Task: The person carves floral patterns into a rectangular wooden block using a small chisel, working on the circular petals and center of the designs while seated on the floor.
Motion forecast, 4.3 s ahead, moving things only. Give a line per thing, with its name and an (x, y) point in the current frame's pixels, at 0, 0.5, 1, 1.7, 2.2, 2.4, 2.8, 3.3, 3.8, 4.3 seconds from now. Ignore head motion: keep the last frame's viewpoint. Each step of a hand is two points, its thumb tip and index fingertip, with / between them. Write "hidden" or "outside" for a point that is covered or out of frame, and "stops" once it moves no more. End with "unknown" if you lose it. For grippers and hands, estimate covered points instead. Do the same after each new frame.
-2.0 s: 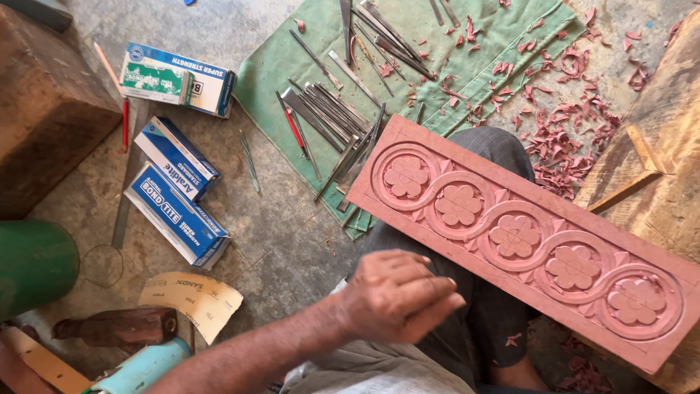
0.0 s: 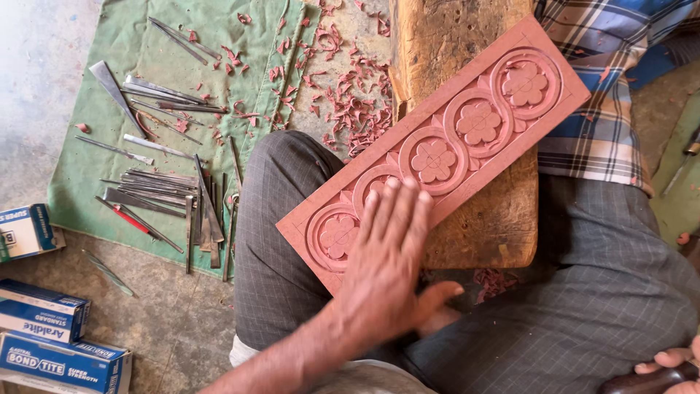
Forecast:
pink carved floral wooden panel: (433, 161) (433, 161) (433, 161) (414, 173) stops
chisel with dark wooden handle: hidden hidden (672, 373) (449, 298) (440, 306) (442, 303) (445, 300) (424, 292) (423, 298) (409, 290)
left hand: (455, 289)/(432, 209) (371, 234)/(361, 224) (337, 237)/(320, 217) (402, 261)/(322, 145) (407, 219)/(321, 147) (404, 217)/(320, 147) (402, 214)/(319, 149) (399, 211)/(321, 150) (400, 216)/(322, 149) (385, 202)/(322, 150)

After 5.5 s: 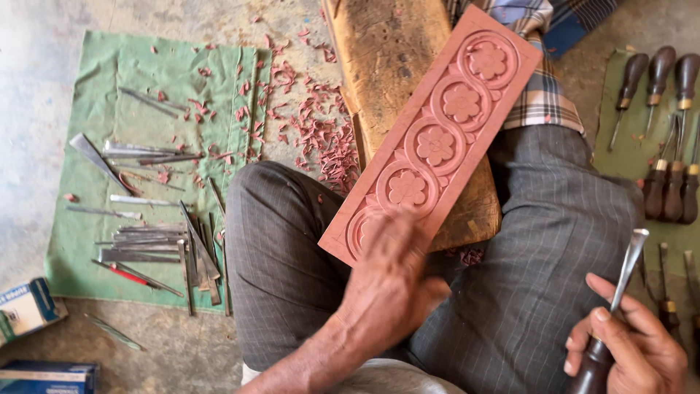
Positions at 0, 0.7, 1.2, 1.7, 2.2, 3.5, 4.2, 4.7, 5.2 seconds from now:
pink carved floral wooden panel: (435, 144) (435, 144) (435, 144) (435, 144) (435, 144) (435, 144) (399, 172) (406, 170) (410, 173)
chisel with dark wooden handle: (604, 334) (613, 315) (611, 311) (611, 314) (607, 317) (587, 317) (434, 322) (417, 307) (414, 310)
left hand: (441, 293)/(423, 232) (469, 322)/(467, 285) (434, 317)/(437, 291) (434, 288)/(428, 257) (427, 309)/(420, 301) (340, 251)/(296, 201) (364, 282)/(290, 199) (353, 265)/(304, 205) (350, 260)/(305, 213)
right hand: (597, 316)/(589, 286) (615, 293)/(604, 277) (613, 290)/(607, 278) (614, 290)/(602, 279) (615, 298)/(601, 286) (598, 291)/(586, 278) (412, 296)/(405, 258) (384, 294)/(378, 259) (381, 299)/(377, 268)

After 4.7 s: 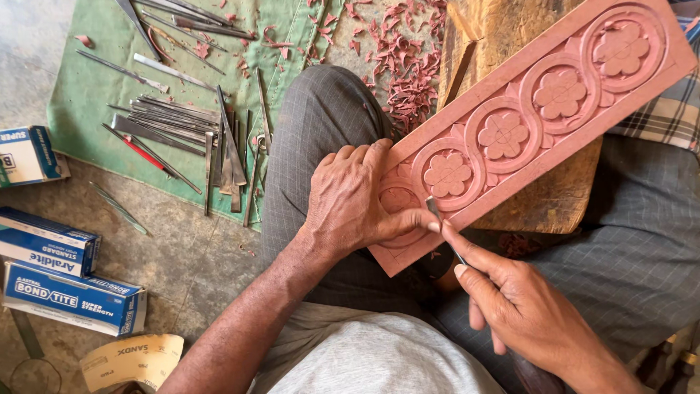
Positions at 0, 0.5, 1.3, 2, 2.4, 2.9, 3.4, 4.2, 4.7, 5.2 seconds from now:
pink carved floral wooden panel: (504, 135) (508, 140) (510, 140) (507, 139) (509, 137) (508, 137) (516, 149) (512, 143) (513, 144) (489, 77)
chisel with dark wooden handle: (488, 295) (488, 299) (461, 295) (478, 301) (475, 295) (465, 288) (451, 269) (479, 295) (464, 289) (425, 261)
left hand: (434, 233)/(385, 142) (433, 227)/(382, 152) (425, 205)/(384, 147) (431, 224)/(379, 158) (429, 215)/(379, 158) (428, 205)/(381, 160) (413, 182)/(384, 142) (432, 221)/(380, 170) (430, 208)/(383, 170) (404, 156)/(373, 153)
right hand: (454, 271)/(449, 228) (452, 277)/(445, 238) (441, 267)/(426, 223) (447, 279)/(442, 233) (445, 271)/(438, 228) (446, 267)/(428, 219) (439, 232)/(438, 181) (452, 275)/(445, 237) (444, 270)/(432, 228) (414, 219)/(412, 175)

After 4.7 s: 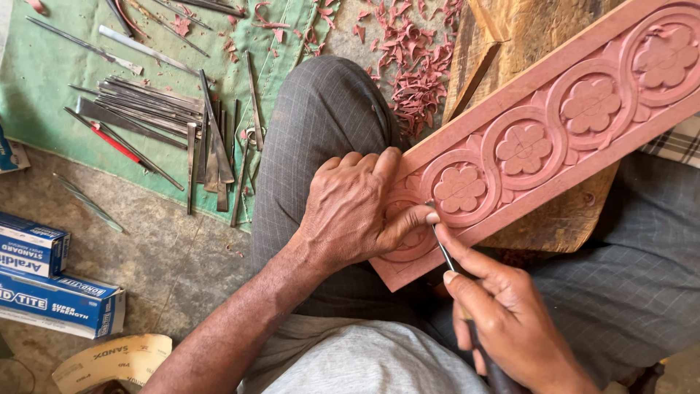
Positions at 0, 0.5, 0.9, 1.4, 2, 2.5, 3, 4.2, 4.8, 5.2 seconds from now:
pink carved floral wooden panel: (524, 148) (512, 77) (530, 125) (519, 125) (519, 127) (513, 113) (531, 138) (524, 121) (526, 129) (525, 130)
chisel with dark wooden handle: (468, 302) (432, 274) (493, 294) (495, 291) (479, 290) (438, 288) (478, 304) (435, 289) (474, 294) (479, 286)
left hand: (441, 220)/(390, 173) (416, 162)/(380, 154) (451, 244)/(387, 139) (444, 228)/(387, 168) (436, 208)/(389, 154) (419, 181)/(385, 166) (440, 214)/(388, 186) (428, 186)/(390, 177) (447, 225)/(388, 184) (439, 212)/(389, 182)
right hand: (449, 281)/(436, 235) (424, 230)/(421, 180) (484, 260)/(483, 203) (470, 273)/(456, 230) (453, 273)/(442, 228) (420, 256)/(419, 203) (463, 283)/(456, 230) (419, 254)/(422, 204) (454, 271)/(449, 226) (457, 267)/(448, 226)

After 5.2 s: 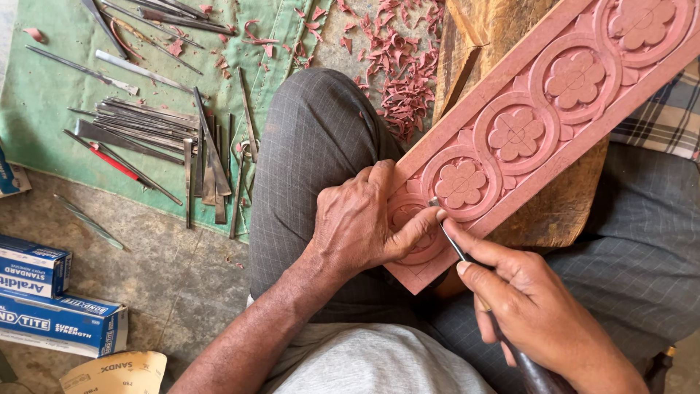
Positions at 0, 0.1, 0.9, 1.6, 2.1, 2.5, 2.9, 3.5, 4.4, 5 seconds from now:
pink carved floral wooden panel: (517, 134) (518, 133) (510, 104) (510, 121) (507, 114) (508, 106) (508, 113) (508, 110) stops
chisel with dark wooden handle: (483, 287) (480, 287) (450, 275) (477, 280) (442, 280) (463, 263) (481, 279) (446, 276) (476, 274) (436, 269)
left hand: (440, 215)/(390, 189) (439, 214)/(390, 189) (405, 167)/(387, 176) (436, 205)/(387, 183) (425, 190)/(386, 183) (408, 172)/(391, 176) (439, 204)/(388, 180) (426, 191)/(387, 181) (434, 197)/(385, 183) (425, 183)/(388, 183)
right hand: (460, 269)/(450, 230) (456, 269)/(447, 228) (441, 237)/(456, 182) (453, 256)/(441, 214) (421, 247)/(424, 200) (469, 223)/(484, 170) (458, 250)/(446, 211) (421, 245)/(421, 203) (449, 245)/(436, 203) (421, 233)/(424, 191)

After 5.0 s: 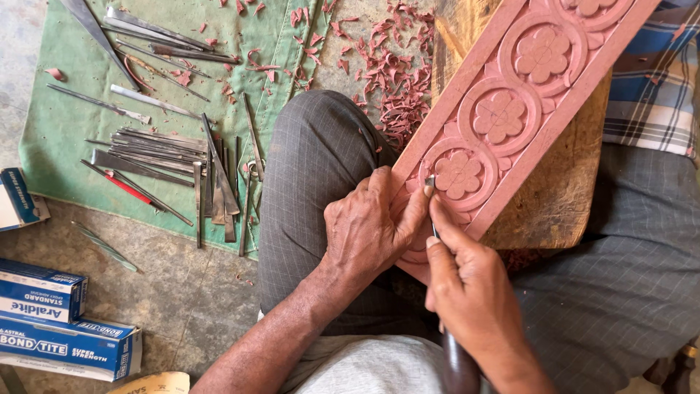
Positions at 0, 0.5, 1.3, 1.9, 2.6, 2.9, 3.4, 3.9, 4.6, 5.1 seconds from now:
pink carved floral wooden panel: (499, 117) (500, 118) (501, 117) (498, 121) (492, 99) (490, 103) (487, 98) (485, 86) (470, 90) (471, 85)
chisel with dark wooden handle: (444, 276) (469, 282) (480, 282) (446, 279) (458, 272) (468, 269) (422, 264) (466, 268) (458, 264) (415, 256)
left hand: (427, 193)/(392, 195) (429, 199)/(391, 195) (438, 209)/(391, 191) (426, 196)/(392, 197) (417, 182)/(387, 190) (428, 193)/(387, 191) (412, 179)/(388, 193) (405, 177)/(381, 145) (419, 181)/(375, 140) (405, 170)/(380, 139)
right hand: (427, 242)/(427, 201) (449, 251)/(443, 204) (456, 258)/(449, 221) (423, 248)/(426, 203) (442, 241)/(435, 195) (446, 240)/(436, 199) (415, 227)/(421, 186) (461, 223)/(458, 173) (433, 234)/(423, 196) (410, 217)/(413, 176)

